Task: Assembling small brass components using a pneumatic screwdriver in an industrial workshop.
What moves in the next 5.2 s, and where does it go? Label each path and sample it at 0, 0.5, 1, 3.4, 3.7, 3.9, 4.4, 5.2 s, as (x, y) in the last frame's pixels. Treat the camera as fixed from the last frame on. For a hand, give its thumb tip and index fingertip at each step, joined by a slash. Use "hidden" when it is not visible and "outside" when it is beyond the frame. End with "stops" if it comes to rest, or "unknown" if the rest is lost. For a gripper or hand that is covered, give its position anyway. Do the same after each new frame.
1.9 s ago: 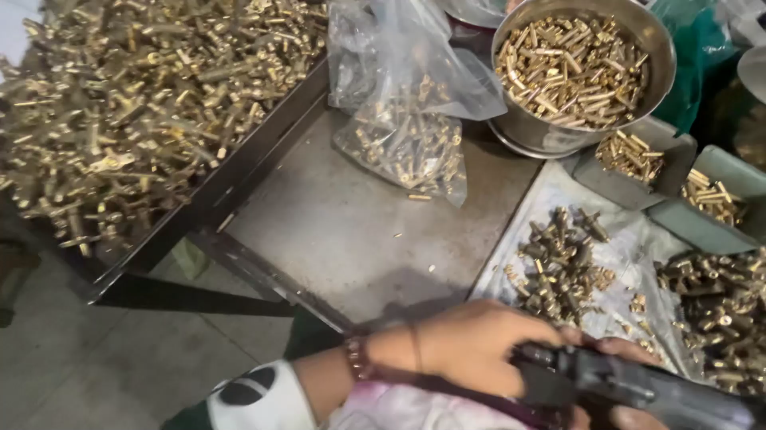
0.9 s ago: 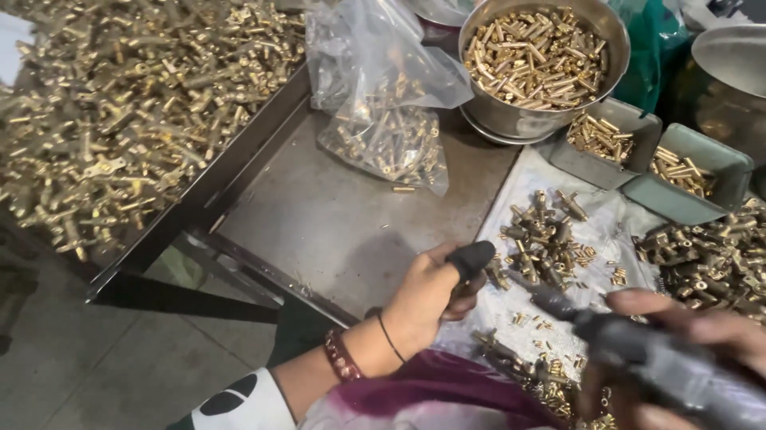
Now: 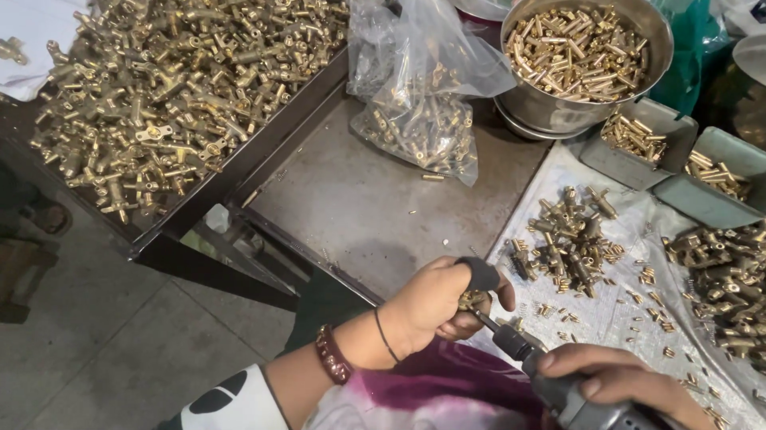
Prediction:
grey and black power screwdriver: (580, 400) (577, 400) (618, 394) hidden hidden (547, 407) (550, 401) (691, 353)
brass valve body: (470, 301) (478, 313) (478, 303) (485, 323) (484, 325) (453, 281) (402, 211) (402, 211)
brass valve body: hidden hidden hidden hidden hidden hidden (545, 252) (512, 252)
left hand: (490, 274)/(502, 306) (498, 283)/(513, 315) (496, 268)/(519, 308) (507, 299)/(533, 326) (505, 292)/(528, 322) (469, 257)/(474, 265) (526, 275)/(527, 256) (518, 229)/(536, 253)
right hand: (600, 409)/(594, 379) (615, 423)/(583, 403) (626, 410)/(616, 369) unknown

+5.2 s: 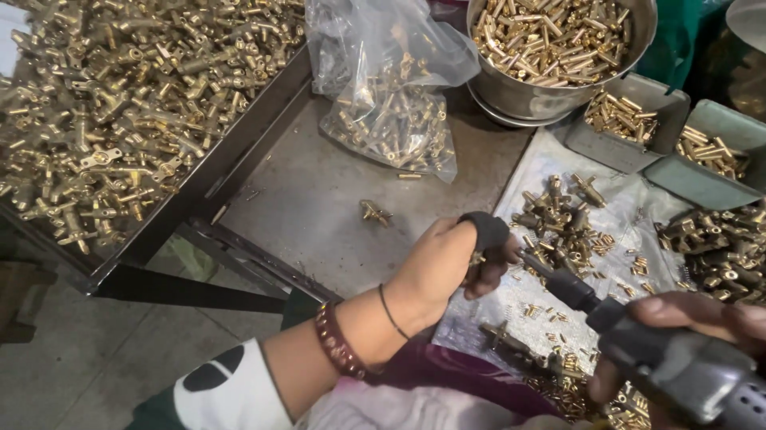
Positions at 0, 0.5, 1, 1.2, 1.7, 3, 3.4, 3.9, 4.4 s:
grey and black power screwdriver: (670, 358) (613, 368) (579, 391) (558, 397) (558, 407) (601, 393) (592, 398) (554, 400) (542, 408)
brass valve body: (479, 257) (454, 277) (453, 298) (456, 304) hidden (392, 187) stops
brass valve body: hidden hidden hidden hidden hidden (477, 296) (469, 300) (473, 322) hidden
left hand: (490, 230)/(509, 254) (464, 234)/(488, 277) (478, 262)/(501, 292) (479, 269)/(503, 297) (463, 264)/(473, 285) (493, 270)/(499, 294) (486, 261)/(506, 307) (501, 290)/(517, 322) (445, 225)/(440, 212)
right hand: (706, 318)/(626, 304) (618, 399)/(627, 329) (613, 415)/(602, 376) (609, 423)/(592, 405) (593, 423)/(567, 400) (634, 416)/(613, 367) (631, 405)/(608, 377) outside/(581, 417) outside/(547, 411)

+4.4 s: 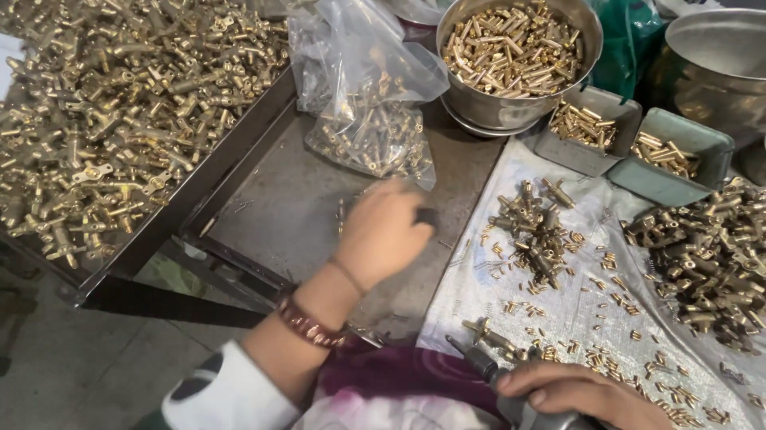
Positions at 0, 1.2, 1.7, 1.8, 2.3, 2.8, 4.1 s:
grey and black power screwdriver: (527, 400) (631, 377) (579, 376) (583, 379) (580, 388) (542, 385) (563, 372)
brass valve body: hidden (465, 267) (455, 298) (454, 297) (448, 302) (450, 310) (446, 299)
left hand: (429, 229)/(425, 218) (481, 239)/(493, 259) (467, 267)/(481, 293) (464, 258)/(484, 294) (463, 262)/(491, 290) (466, 273)/(490, 295) (461, 260)/(478, 293)
right hand: outside/(531, 403) (659, 380)/(628, 329) (591, 400)/(593, 336) (601, 398)/(591, 343) (644, 388)/(603, 357) (593, 410)/(577, 395) (590, 386)/(577, 339)

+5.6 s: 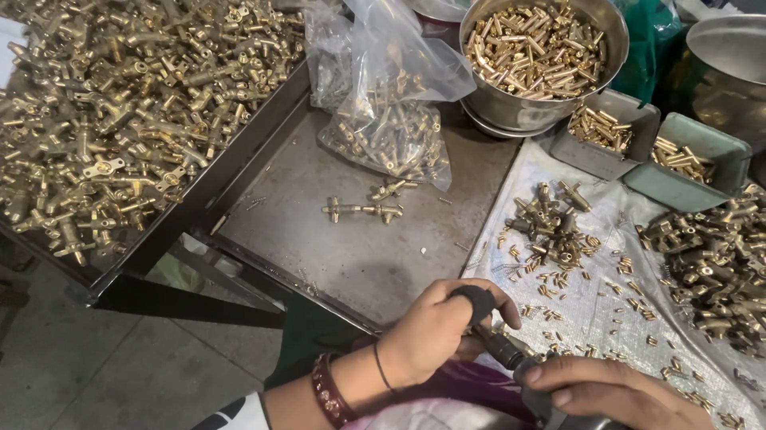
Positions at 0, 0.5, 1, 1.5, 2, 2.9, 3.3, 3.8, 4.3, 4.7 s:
grey and black power screwdriver: (551, 397) (597, 397) (592, 404) (562, 410) (550, 412) (618, 365) (629, 371) (650, 371) (647, 375) (630, 378)
brass valve body: (470, 327) (458, 314) (463, 327) (464, 331) (420, 275) (367, 207) stops
brass valve body: hidden hidden hidden hidden hidden (496, 288) (487, 293) (487, 313) (489, 319) (431, 287)
left hand: (483, 301)/(509, 321) (473, 268)/(500, 306) (472, 291)/(503, 311) (480, 298)/(510, 315) (448, 237)/(450, 220) (504, 259)/(505, 277) (489, 263)/(514, 295) (498, 272)/(525, 299) (480, 300)/(525, 296) (478, 282)/(496, 294)
right hand: (592, 423)/(559, 402) (662, 402)/(608, 372) (656, 408)/(609, 379) outside/(576, 411) (591, 426)/(541, 404) (602, 392)/(626, 335) (628, 396)/(634, 335) (664, 397)/(635, 328) (655, 389)/(624, 329) (635, 403)/(609, 335)

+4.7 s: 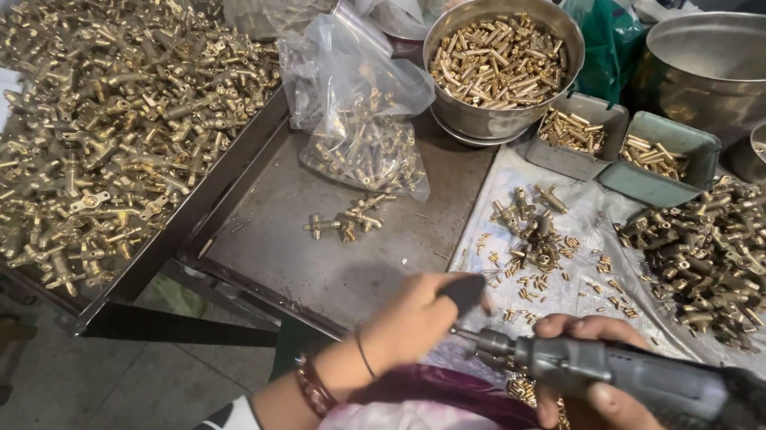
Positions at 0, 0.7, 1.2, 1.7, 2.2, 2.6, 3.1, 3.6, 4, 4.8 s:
grey and black power screwdriver: (604, 370) (521, 396) (577, 370) (584, 372) (528, 401) (514, 410) (601, 404) (605, 405) (545, 417) (548, 418)
brass valve body: (404, 292) (341, 260) stops
brass valve body: hidden hidden (462, 274) (455, 297) (456, 325) (461, 342) (449, 324) (455, 337) (461, 340) (385, 268)
left hand: (456, 285)/(474, 296) (507, 232)/(504, 220) (477, 252)/(478, 255) (467, 261)/(484, 296) (478, 298)/(491, 326) (491, 317)/(507, 346) (473, 288)/(495, 323) (477, 310)/(506, 328) (493, 313)/(509, 342) (420, 249)/(418, 233)
right hand: (609, 394)/(583, 329) (556, 413)/(511, 392) (602, 391)/(565, 351) (574, 402)/(588, 341) outside/(555, 418) outside/(555, 425) (632, 420)/(607, 380) (641, 418)/(614, 367) outside outside/(542, 405)

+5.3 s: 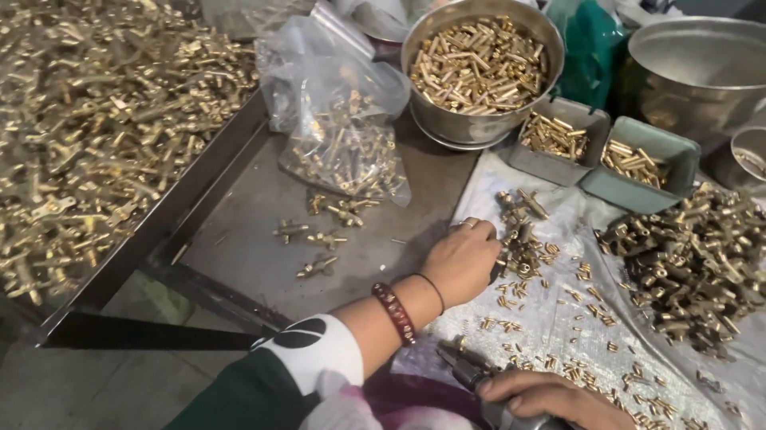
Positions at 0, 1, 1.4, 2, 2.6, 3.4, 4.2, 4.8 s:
grey and black power screwdriver: (509, 404) (563, 393) (551, 402) (521, 384) (516, 380) (597, 382) (614, 378) (531, 393)
brass valve body: (496, 245) (454, 310) (408, 287) (345, 257) stops
brass valve body: hidden hidden hidden hidden (508, 198) (455, 305) (461, 325) (310, 236)
left hand: (483, 261)/(491, 258) (470, 274)/(477, 317) (391, 241)/(394, 250) (496, 226)/(511, 213) (497, 216)/(515, 203) (474, 271)/(486, 302) (465, 300)/(492, 316) (470, 254)/(480, 231)
right hand: outside/(514, 411) (546, 414)/(568, 360) (592, 411)/(561, 373) (484, 395)/(494, 355) (516, 379)/(497, 365) (609, 403)/(606, 353) (621, 403)/(604, 338) (480, 403)/(486, 360)

